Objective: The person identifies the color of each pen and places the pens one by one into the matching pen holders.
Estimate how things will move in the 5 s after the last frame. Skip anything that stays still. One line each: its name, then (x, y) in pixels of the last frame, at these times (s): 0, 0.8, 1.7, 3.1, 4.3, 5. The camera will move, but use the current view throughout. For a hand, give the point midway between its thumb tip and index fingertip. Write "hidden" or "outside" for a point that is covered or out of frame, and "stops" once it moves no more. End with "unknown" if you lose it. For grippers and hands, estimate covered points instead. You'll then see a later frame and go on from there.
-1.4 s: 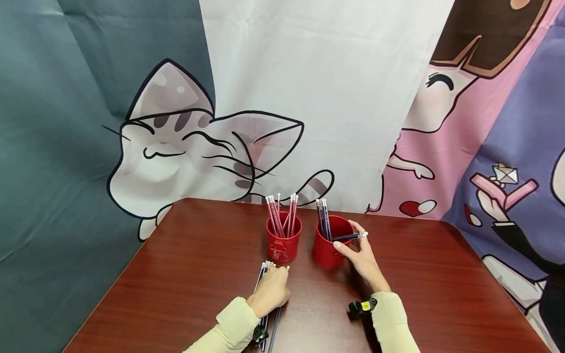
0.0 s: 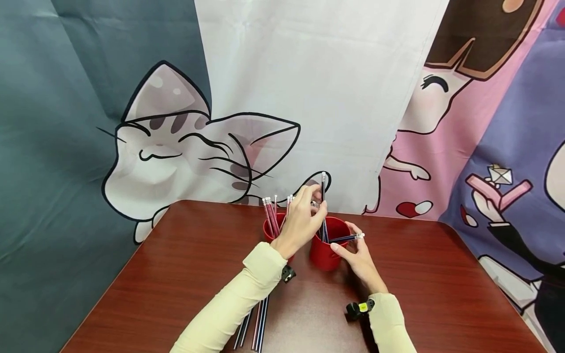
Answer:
dark blue pencil: (323, 204) (324, 219) (326, 231) hidden hidden hidden
left hand: (324, 196) (325, 212) (326, 232) (276, 294) (263, 300) (270, 296)

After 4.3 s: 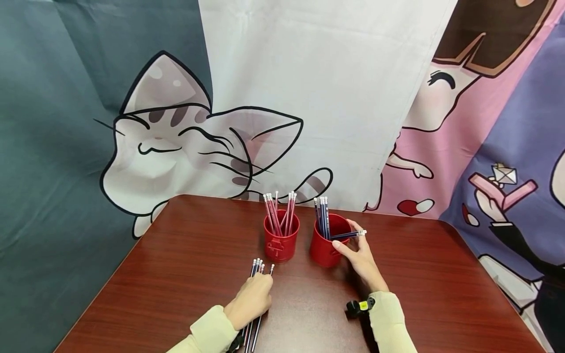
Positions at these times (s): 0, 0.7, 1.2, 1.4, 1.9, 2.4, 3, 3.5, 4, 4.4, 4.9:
dark blue pencil: (260, 312) (266, 306) (279, 274) (285, 256) (303, 222) (318, 201) (326, 207) (327, 219) (328, 223) (328, 228) (323, 227)
left hand: (264, 297) (270, 293) (280, 264) (285, 251) (303, 212) (318, 194) (326, 208) (327, 220) (327, 225) (327, 228) (323, 229)

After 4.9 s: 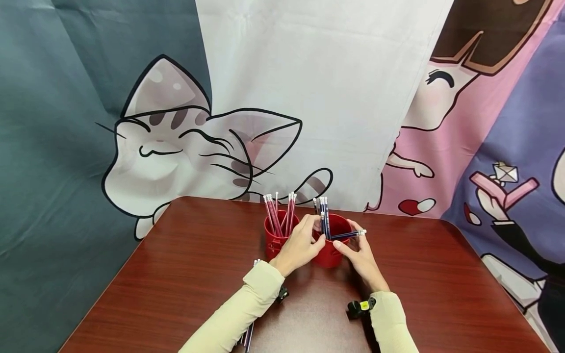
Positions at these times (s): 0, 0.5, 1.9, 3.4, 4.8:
dark blue pencil: hidden hidden hidden (268, 295) (298, 210)
left hand: (323, 229) (301, 246) (260, 293) (272, 278) (301, 203)

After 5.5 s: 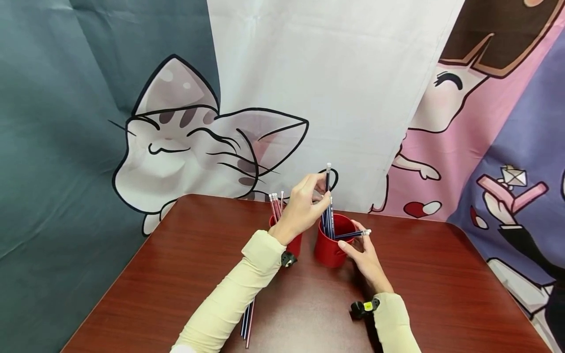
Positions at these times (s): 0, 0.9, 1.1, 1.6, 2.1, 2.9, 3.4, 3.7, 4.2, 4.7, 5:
dark blue pencil: (328, 196) (330, 206) (331, 215) (329, 226) (329, 227) hidden hidden hidden hidden hidden hidden
left hand: (329, 188) (331, 205) (329, 213) (327, 227) (327, 228) (285, 227) (277, 226) stops
right hand: (347, 234) (347, 234) (347, 234) (346, 233) (347, 233) (347, 234) (347, 233) (348, 234) (350, 252) (286, 282) (264, 282)

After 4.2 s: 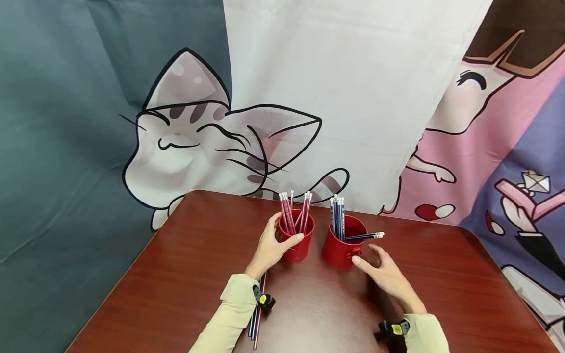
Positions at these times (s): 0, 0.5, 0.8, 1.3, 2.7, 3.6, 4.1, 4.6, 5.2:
red pencil: (260, 313) (260, 313) (260, 313) (260, 308) (309, 303) (317, 200) (306, 211) (300, 223) (301, 225)
right hand: (361, 255) (296, 284) (273, 283) (267, 273) (304, 278) (320, 189) (308, 205) (300, 225) (300, 230)

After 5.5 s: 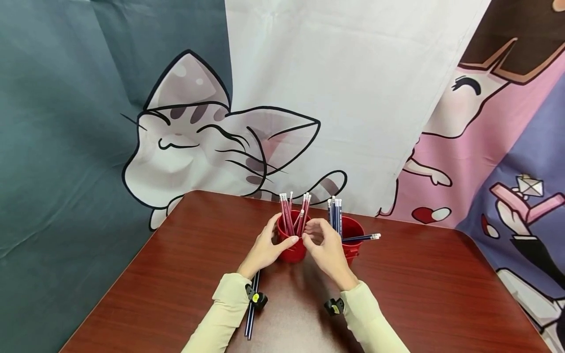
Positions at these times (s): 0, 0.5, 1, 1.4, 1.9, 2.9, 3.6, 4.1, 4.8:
dark blue pencil: (249, 315) (249, 315) (249, 315) (249, 315) (249, 315) (249, 315) (248, 298) (246, 294) (268, 255)
left hand: (288, 227) (287, 227) (288, 227) (287, 227) (287, 227) (246, 274) (246, 286) (245, 285) (262, 244)
right hand: (304, 232) (329, 254) (354, 258) (354, 235) stops

